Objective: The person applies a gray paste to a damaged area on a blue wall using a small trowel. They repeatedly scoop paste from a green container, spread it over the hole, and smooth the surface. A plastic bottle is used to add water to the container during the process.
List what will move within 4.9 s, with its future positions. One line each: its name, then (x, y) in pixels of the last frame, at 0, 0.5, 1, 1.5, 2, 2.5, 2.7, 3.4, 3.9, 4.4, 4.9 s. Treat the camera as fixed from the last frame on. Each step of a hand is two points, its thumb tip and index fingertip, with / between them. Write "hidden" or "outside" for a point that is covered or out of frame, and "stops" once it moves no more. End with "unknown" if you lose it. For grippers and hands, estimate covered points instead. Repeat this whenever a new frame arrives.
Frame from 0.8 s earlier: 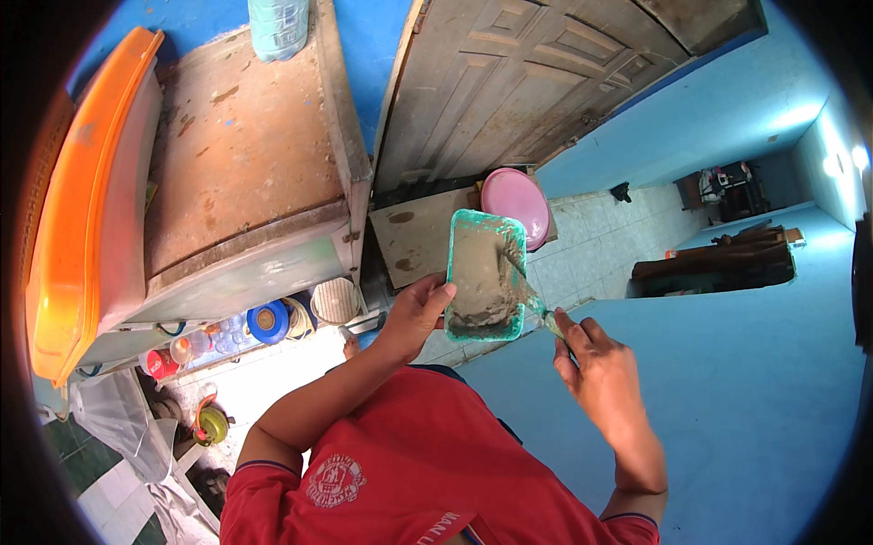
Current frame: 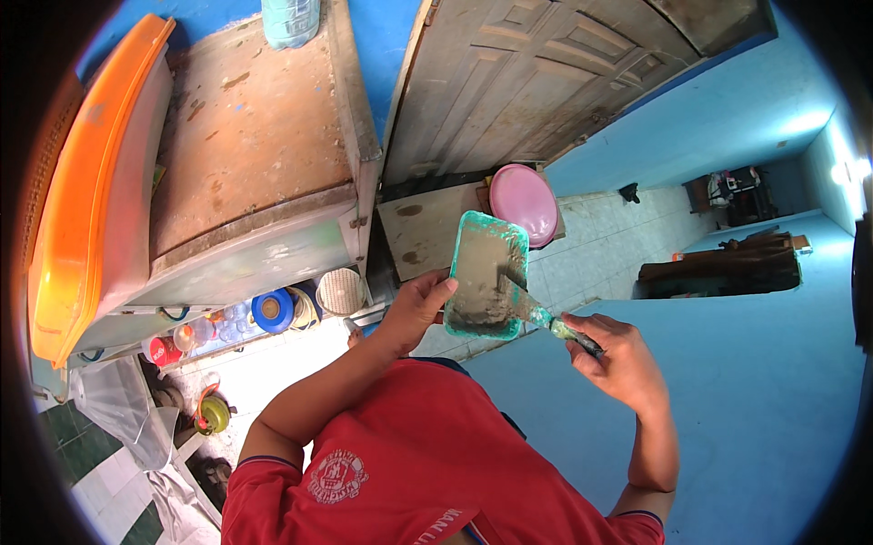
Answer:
green rectangular plastic container: (487, 275) (482, 265) (474, 266) (468, 267) (463, 265) (467, 269) (466, 264) (471, 264) (480, 260) stops
small trowel with green-black handle: (547, 320) (545, 312) (536, 323) (517, 326) (509, 323) (496, 324) (498, 321) (512, 295) (519, 300) (517, 297) (537, 284)
left hand: (455, 279)/(459, 277) (449, 271)/(454, 269) (439, 273)/(448, 269) (433, 273)/(440, 270) (427, 270)/(434, 266) (434, 273)/(441, 268) (429, 269)/(437, 265) (434, 266)/(443, 266) (442, 263)/(450, 261) stops
right hand: (575, 348)/(569, 317) (574, 346)/(571, 315) (568, 349)/(558, 318) (543, 348)/(534, 321) (535, 346)/(527, 320) (518, 343)/(511, 322) (523, 341)/(514, 324) (529, 330)/(524, 302) (535, 337)/(532, 311) (538, 332)/(529, 308) (552, 323)/(555, 298)

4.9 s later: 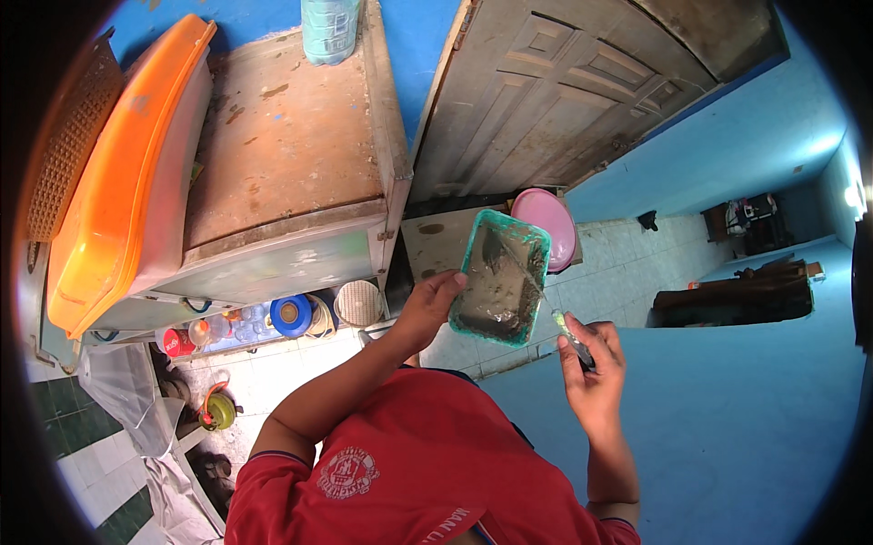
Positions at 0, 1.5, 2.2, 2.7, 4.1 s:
green rectangular plastic container: (501, 277) (488, 263) (485, 254) (487, 257) (501, 260)
small trowel with green-black handle: (550, 304) (504, 343) (476, 332) (472, 325) (537, 289)
left hand: (461, 275)/(473, 280) (453, 275)/(460, 269) (450, 268)/(459, 258) (449, 272)/(460, 265) (464, 262)/(473, 273)
right hand: (563, 342)/(567, 317) (529, 373)/(517, 356) (481, 372)/(483, 354) (475, 362)/(476, 345) (548, 315)/(546, 287)

